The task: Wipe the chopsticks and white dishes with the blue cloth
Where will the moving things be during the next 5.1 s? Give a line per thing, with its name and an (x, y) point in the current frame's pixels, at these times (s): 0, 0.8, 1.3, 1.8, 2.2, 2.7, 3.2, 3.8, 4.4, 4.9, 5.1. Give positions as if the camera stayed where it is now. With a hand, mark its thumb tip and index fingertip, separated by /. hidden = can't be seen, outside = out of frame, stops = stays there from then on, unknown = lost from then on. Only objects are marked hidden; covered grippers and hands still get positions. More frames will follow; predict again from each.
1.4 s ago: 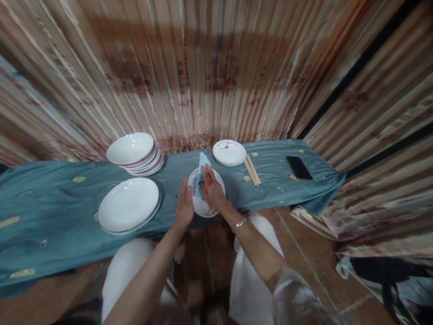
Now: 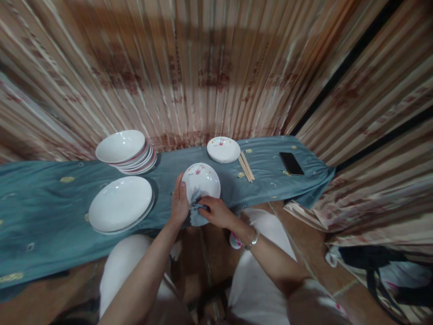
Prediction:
blue cloth: (197, 209) (191, 180) (200, 183) (207, 190) (205, 200) (193, 198) (199, 190) (194, 204) (189, 195) (195, 177) (198, 176)
right hand: (199, 209)/(195, 208) (194, 188)/(188, 175) (205, 188)/(200, 174) (210, 195)/(206, 188) (206, 204)/(204, 200) (194, 202)/(187, 195) (203, 192)/(199, 181) (195, 205)/(190, 202) (186, 195)/(183, 184) (193, 174)/(192, 170) (199, 175)/(197, 170)

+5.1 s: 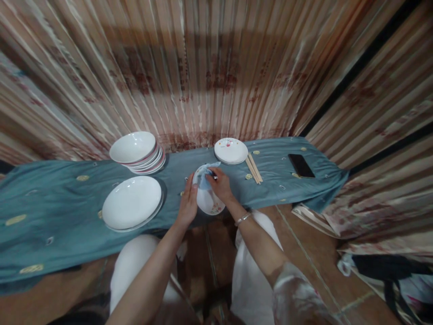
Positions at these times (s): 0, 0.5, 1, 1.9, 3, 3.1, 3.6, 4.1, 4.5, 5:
small white dish with floral pattern: (210, 190) (209, 189) (209, 189) (209, 189) (207, 191) (209, 190) (211, 188) (205, 179) (203, 179) (200, 179)
blue cloth: (206, 177) (214, 183) (216, 192) (200, 184) (218, 203) (220, 202) (242, 166) (195, 171) (200, 162) (210, 184)
left hand: (195, 184)/(195, 174) (196, 183)/(196, 174) (195, 184)/(194, 174) (193, 184)/(193, 174) (188, 189)/(182, 178) (196, 193)/(187, 178) (212, 199)/(211, 192) (196, 183)/(195, 181) (190, 182)/(194, 181) (183, 180)/(188, 179)
right hand: (207, 175)/(206, 171) (216, 186)/(213, 178) (217, 198)/(214, 189) (202, 191)/(198, 182) (215, 208)/(212, 207) (217, 207)/(214, 206) (247, 166)/(243, 165) (198, 192)/(194, 174) (202, 174)/(202, 159) (218, 170)/(215, 165)

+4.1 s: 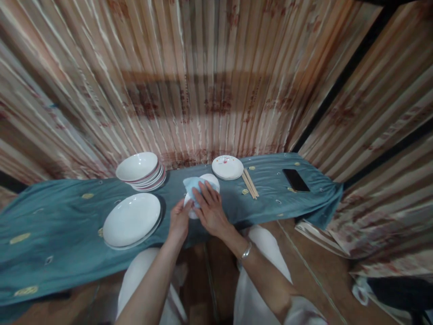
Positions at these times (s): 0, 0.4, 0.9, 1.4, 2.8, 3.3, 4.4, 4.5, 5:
blue cloth: (194, 188) (198, 180) (209, 200) (198, 178) (203, 198) (196, 206) (208, 187) (209, 188) (211, 202)
left hand: (194, 199)/(193, 198) (188, 198)/(192, 197) (182, 196)/(187, 195) (185, 197)/(187, 197) (179, 195)/(184, 194) (179, 194)/(183, 194) (189, 197)/(191, 196) stops
right hand: (196, 207)/(192, 191) (200, 191)/(200, 176) (216, 186)/(214, 181) (193, 197)/(198, 179) (197, 219)/(205, 197) (189, 237)/(195, 209) (214, 185)/(213, 174) (216, 185)/(214, 175) (218, 186)/(216, 182)

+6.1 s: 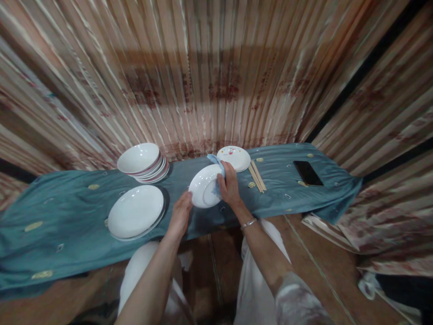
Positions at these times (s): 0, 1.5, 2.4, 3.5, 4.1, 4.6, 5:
small white dish with floral pattern: (206, 186) (190, 193) (184, 184) (192, 188) (190, 188) (192, 188) (195, 186)
blue cloth: (219, 173) (206, 190) (198, 204) (193, 187) (203, 188) (200, 193) (190, 192)
left hand: (192, 192)/(194, 190) (176, 191)/(177, 194) (168, 185)/(172, 178) (179, 186)/(179, 190) (180, 186)/(180, 190) (179, 186)/(179, 190) (182, 186)/(181, 190)
right hand: (220, 175)/(221, 161) (204, 191)/(210, 177) (189, 223)/(196, 202) (189, 207)/(192, 185) (198, 199)/(204, 182) (195, 215)/(200, 194) (186, 220)/(190, 193)

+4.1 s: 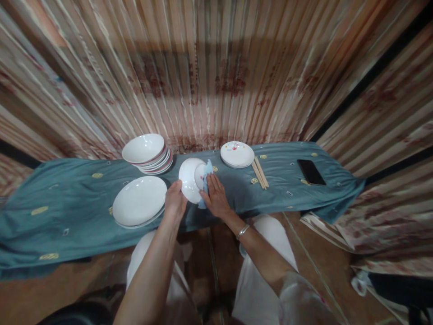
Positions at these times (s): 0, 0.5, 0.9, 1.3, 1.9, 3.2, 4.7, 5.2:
small white dish with floral pattern: (195, 181) (196, 180) (200, 178) (201, 179) (201, 180) (219, 185) (219, 184) (213, 186)
blue cloth: (206, 181) (204, 186) (194, 184) (201, 176) (210, 184) (226, 215) (232, 213) (238, 197)
left hand: (184, 177)/(185, 182) (183, 177)/(184, 181) (187, 178)/(185, 182) (189, 179)/(188, 183) (188, 178)/(188, 184) (220, 191)/(222, 196) unknown
right hand: (201, 191)/(207, 176) (199, 207)/(203, 187) (189, 211)/(194, 185) (197, 191)/(203, 169) (211, 181)/(217, 170) (216, 198)/(217, 202) (230, 194)/(229, 204) (240, 188)/(237, 193)

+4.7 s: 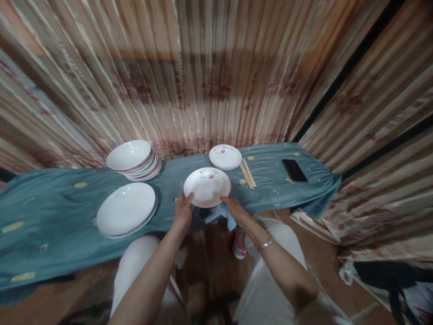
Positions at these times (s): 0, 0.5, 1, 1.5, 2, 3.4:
small white dish with floral pattern: (207, 187) (201, 190) (203, 189) (205, 189) (204, 189) (219, 161)
blue cloth: (221, 215) (227, 199) (212, 191) (198, 177) (194, 192) (229, 183)
right hand: (218, 196)/(217, 206) (228, 189)/(226, 195) (211, 193)/(210, 186) (195, 187)/(191, 176) (200, 200)/(190, 199) (233, 167)/(229, 172)

